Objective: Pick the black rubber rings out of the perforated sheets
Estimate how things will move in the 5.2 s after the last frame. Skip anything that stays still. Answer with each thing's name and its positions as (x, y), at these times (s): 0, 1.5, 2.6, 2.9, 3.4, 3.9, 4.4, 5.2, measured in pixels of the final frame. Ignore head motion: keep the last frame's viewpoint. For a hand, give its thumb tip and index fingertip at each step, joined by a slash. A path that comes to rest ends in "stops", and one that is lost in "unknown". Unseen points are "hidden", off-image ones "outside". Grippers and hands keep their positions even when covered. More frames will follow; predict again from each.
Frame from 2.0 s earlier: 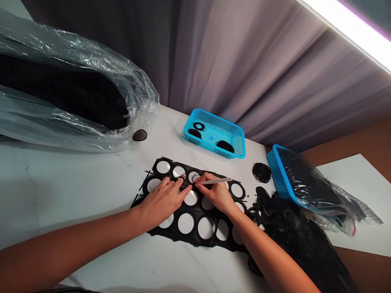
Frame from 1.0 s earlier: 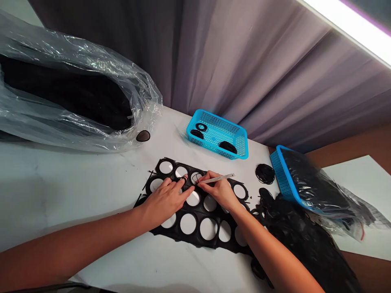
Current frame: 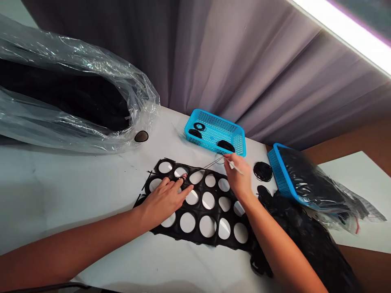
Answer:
slim metal picking tool: (233, 166) (226, 184) (212, 205) (212, 203) (214, 200) (199, 191) (195, 197) (215, 160)
bunch of black rubber rings: (183, 177) (180, 197) (173, 200) (173, 201) (173, 200) (159, 201) (157, 205) (156, 196)
left hand: (180, 195)/(192, 187) (194, 188)/(199, 179) (174, 215)/(187, 206) (174, 216)/(187, 207) (173, 215)/(185, 207) (163, 218)/(173, 204) (163, 223)/(173, 206) (166, 215)/(173, 199)
right hand: (224, 162)/(221, 164) (204, 188)/(211, 192) (194, 205)/(196, 209) (195, 204)/(195, 208) (209, 188)/(205, 188) (182, 197)/(184, 201) (177, 202)/(178, 205) (200, 161)/(202, 165)

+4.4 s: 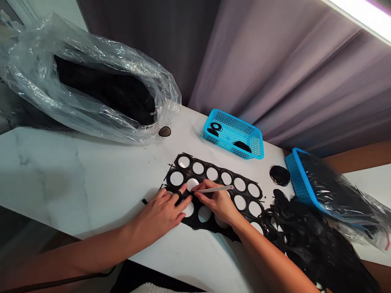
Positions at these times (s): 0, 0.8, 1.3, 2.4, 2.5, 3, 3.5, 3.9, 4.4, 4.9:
slim metal picking tool: (213, 190) (233, 157) (216, 169) (205, 154) (200, 158) (198, 170) (218, 148) (195, 180) (193, 190) (195, 186)
bunch of black rubber rings: (175, 194) (176, 186) (182, 173) (169, 168) (168, 170) (168, 171) (165, 169) (158, 190) stops
left hand: (181, 211)/(190, 197) (184, 203)/(191, 190) (187, 188)/(193, 176) (177, 186)/(180, 170) (176, 187)/(179, 171) (176, 188)/(179, 172) (173, 189)/(177, 174) (166, 205)/(172, 190) stops
right hand: (196, 192)/(196, 195) (218, 157)/(220, 161) (199, 172)/(201, 174) (191, 158)/(194, 161) (186, 163)/(188, 166) (184, 170)/(182, 172) (205, 148)/(205, 152) (177, 186)/(178, 187) (178, 189)/(175, 191) (177, 188)/(174, 189)

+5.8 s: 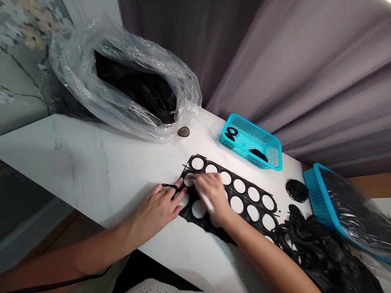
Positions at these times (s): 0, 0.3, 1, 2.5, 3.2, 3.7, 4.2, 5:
slim metal picking tool: (205, 199) (242, 169) (206, 208) (238, 179) (223, 221) (246, 200) (245, 231) (245, 238)
bunch of black rubber rings: (173, 188) (169, 181) (152, 199) (160, 206) (180, 213) (181, 212) (201, 218) (200, 218)
left hand: (179, 202)/(186, 190) (180, 196)/(187, 186) (157, 187)/(161, 181) (159, 221)/(177, 212) (183, 231)/(195, 218) (181, 227)/(196, 219) (205, 235)/(215, 224) (200, 234)/(212, 224)
right hand: (200, 180)/(197, 184) (221, 172)/(226, 176) (188, 208)/(189, 212) (223, 175)/(219, 176) (202, 217)/(203, 222) (233, 195)/(230, 196) (223, 224)/(223, 227) (222, 227)/(228, 239)

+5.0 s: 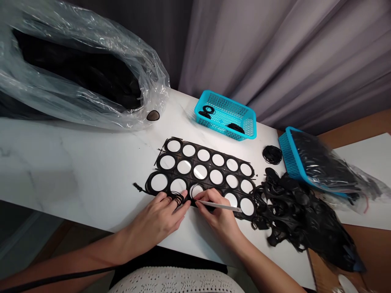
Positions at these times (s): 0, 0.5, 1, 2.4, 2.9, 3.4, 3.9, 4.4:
slim metal picking tool: (219, 206) (244, 183) (234, 237) hidden hidden (270, 206) (268, 168) (268, 167)
bunch of black rubber rings: (177, 198) (177, 198) (184, 197) (207, 87) (206, 104) (210, 104) stops
left hand: (179, 212)/(190, 201) (177, 211)/(191, 202) (195, 197)/(199, 199) (218, 90)/(218, 84) (216, 105)/(215, 102) (219, 101)/(219, 99) (234, 179)/(242, 170) (235, 180)/(243, 170)
right hand: (199, 201)/(204, 210) (230, 174)/(228, 177) (212, 245)/(214, 253) unknown

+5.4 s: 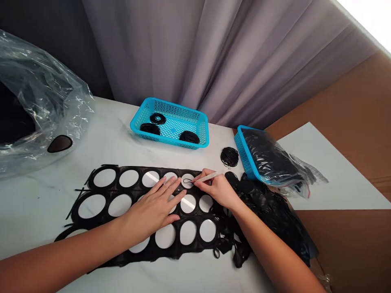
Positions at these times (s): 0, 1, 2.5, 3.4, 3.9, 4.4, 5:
slim metal picking tool: (210, 177) (202, 195) (205, 184) (182, 203) (193, 165) (165, 180) (171, 192)
bunch of black rubber rings: (188, 181) (188, 182) (183, 190) (168, 185) (171, 172) (149, 185) (151, 181)
left hand: (180, 214)/(188, 192) (180, 214)/(187, 193) (160, 201)/(170, 191) (158, 211)/(167, 193) (153, 216)/(157, 193) (145, 223)/(149, 197) (143, 222)/(149, 197)
right hand: (196, 182)/(199, 185) (197, 182)/(193, 184) (183, 195)/(194, 197) (173, 190)/(171, 194) (172, 172)/(183, 175) (147, 192)/(154, 194) (165, 183)/(163, 187)

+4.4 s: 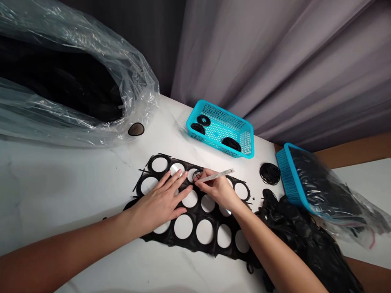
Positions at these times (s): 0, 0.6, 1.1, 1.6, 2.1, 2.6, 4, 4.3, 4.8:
slim metal picking tool: (214, 176) (216, 189) (214, 158) (193, 170) (184, 196) (206, 154) (216, 151) (239, 186) (277, 239)
bunch of black rubber rings: (198, 176) (198, 173) (194, 164) (177, 171) (176, 171) (183, 159) (200, 143) (203, 196) (242, 235)
left hand: (188, 208)/(195, 187) (186, 207)/(194, 187) (172, 203)/(174, 181) (167, 207)/(172, 182) (168, 205)/(172, 183) (159, 202)/(159, 177) (150, 198)/(152, 179) (182, 207)/(193, 174) (237, 222)/(248, 192)
right hand: (196, 182)/(201, 186) (212, 178)/(208, 182) (191, 165)/(199, 168) (175, 178)/(182, 180) (180, 180)/(178, 185) (184, 158)/(193, 161) (197, 148)/(199, 155) (210, 194)/(221, 196) (262, 252)/(260, 245)

